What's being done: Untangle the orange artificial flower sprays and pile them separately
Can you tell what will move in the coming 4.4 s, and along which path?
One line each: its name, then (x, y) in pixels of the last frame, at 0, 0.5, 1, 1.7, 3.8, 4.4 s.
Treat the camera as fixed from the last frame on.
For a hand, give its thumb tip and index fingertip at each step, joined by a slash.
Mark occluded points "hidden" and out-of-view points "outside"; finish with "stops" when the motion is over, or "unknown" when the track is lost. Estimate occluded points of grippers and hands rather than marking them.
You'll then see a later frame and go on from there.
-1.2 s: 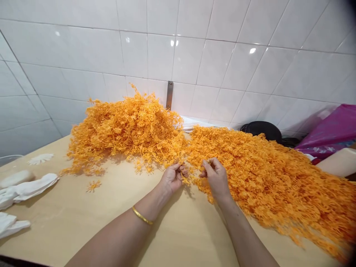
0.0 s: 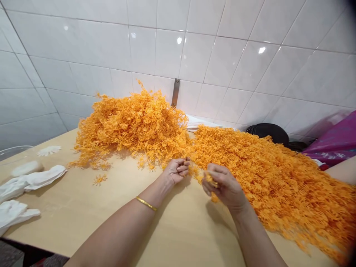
orange artificial flower spray: (195, 171) (200, 175) (208, 179) (196, 167) (185, 155) (186, 163)
left hand: (188, 160)/(189, 160) (202, 169)/(204, 170) (195, 165)/(195, 166) (195, 166)/(190, 162) (175, 145)/(181, 148) (181, 147)/(177, 150)
right hand: (209, 170)/(214, 181) (213, 161)/(210, 163) (206, 165)/(205, 167) (212, 159)/(209, 167) unknown

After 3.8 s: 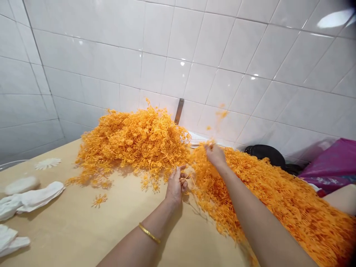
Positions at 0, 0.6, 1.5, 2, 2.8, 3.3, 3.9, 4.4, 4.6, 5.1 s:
orange artificial flower spray: (190, 177) (190, 185) (187, 180) (198, 215) (188, 204) (180, 175) (194, 190) (194, 198) (192, 201) (186, 194)
left hand: (180, 166)/(185, 168) (186, 169)/(181, 170) (179, 174)/(172, 164) (185, 203)/(186, 207) (197, 202)/(193, 202) (176, 171)/(177, 174) (192, 189)/(190, 189) (196, 193)/(191, 192) (193, 190)/(188, 189) (187, 184)/(184, 184)

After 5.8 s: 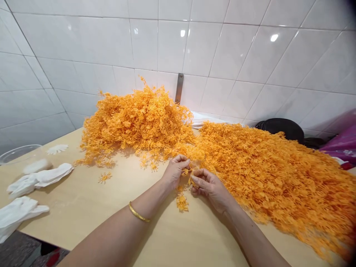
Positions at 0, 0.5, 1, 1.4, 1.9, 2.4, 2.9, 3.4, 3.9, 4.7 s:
orange artificial flower spray: (188, 173) (191, 173) (188, 168) (193, 169) (186, 160) (190, 157) (189, 166) (196, 172) (193, 165) (194, 170)
left hand: (192, 161)/(186, 162) (195, 163)/(189, 165) (185, 157)/(180, 159) (195, 162)/(189, 165) (185, 156)/(180, 159) (184, 152)/(180, 152) (191, 169)/(187, 166) (198, 175)/(193, 172) (190, 162)/(187, 162) (196, 166)/(200, 169)
right hand: (193, 177)/(194, 176) (193, 175)/(195, 180) (190, 191)/(192, 199) (192, 177)/(192, 184) (189, 190)/(201, 203) (183, 202)/(180, 201) (221, 177)/(216, 166) (195, 179)/(199, 182) (208, 177)/(203, 178) (199, 173)/(199, 180)

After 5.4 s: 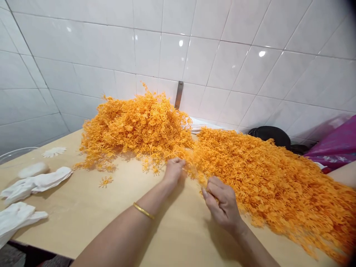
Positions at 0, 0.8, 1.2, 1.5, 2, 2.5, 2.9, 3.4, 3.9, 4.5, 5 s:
orange artificial flower spray: (193, 168) (186, 176) (190, 179) (189, 180) (188, 183) (185, 178) (183, 171) (183, 162) (185, 168) (192, 169) (189, 164)
left hand: (190, 162)/(185, 169) (189, 163)/(187, 167) (194, 168)/(189, 169) (195, 175)/(191, 175) (199, 172)/(192, 175) (187, 161)/(186, 163) (184, 157)/(184, 158) (183, 156)/(184, 160) (189, 161)/(189, 164) (196, 170)/(192, 167) (184, 162)/(183, 160)
right hand: (206, 187)/(214, 201) (201, 177)/(197, 170) (206, 171)/(199, 164) (209, 170)/(202, 162) (196, 177)/(195, 177) (231, 169)/(233, 177) (187, 195)/(184, 189) (210, 172)/(210, 173) (213, 167)/(212, 169) (206, 173)/(204, 174) (205, 176)/(200, 166)

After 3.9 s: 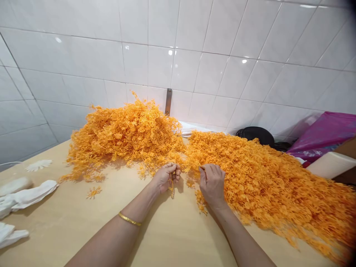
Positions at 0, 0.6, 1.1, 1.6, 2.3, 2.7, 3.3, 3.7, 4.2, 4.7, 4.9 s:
orange artificial flower spray: (174, 172) (181, 173) (178, 168) (188, 170) (191, 186) (186, 184) (182, 184) (187, 183) (181, 177) (176, 170) (178, 178)
left hand: (178, 165)/(178, 168) (184, 173)/(181, 171) (172, 166)/(171, 165) (185, 173)/(184, 172) (190, 183)/(187, 183) (186, 178)/(182, 176) (185, 177)/(185, 172) (182, 175)/(184, 167) (180, 172)/(177, 170) (173, 164)/(169, 165) (179, 166)/(175, 167)
right hand: (201, 170)/(200, 172) (195, 175)/(193, 177) (193, 178)/(189, 169) (207, 170)/(200, 166) (191, 179)/(189, 181) (189, 181)/(186, 178) (186, 186)/(183, 190) (183, 182)/(182, 190) (180, 189)/(178, 194) (170, 208)/(176, 221) (186, 186)/(177, 185)

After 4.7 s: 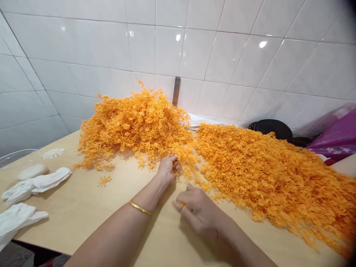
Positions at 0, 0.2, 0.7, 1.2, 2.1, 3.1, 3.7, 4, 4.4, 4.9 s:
orange artificial flower spray: (185, 163) (187, 171) (192, 178) (189, 180) (193, 179) (195, 172) (189, 168) (180, 169) (186, 168) (194, 180)
left hand: (182, 157)/(177, 158) (188, 159)/(184, 159) (197, 165)/(195, 169) (190, 162)/(187, 164) (193, 163)/(191, 164) (182, 156)/(178, 159) (177, 153)/(179, 153) (169, 147)/(172, 148) (171, 148)/(178, 150) (189, 165)/(186, 163)
right hand: (181, 201)/(186, 214) (196, 180)/(187, 178) (195, 173)/(192, 176) (196, 183)/(194, 186) (194, 175)/(190, 179) (204, 182)/(209, 191) outside/(139, 240) (205, 187)/(200, 178) (214, 177)/(215, 174) (224, 180)/(221, 174)

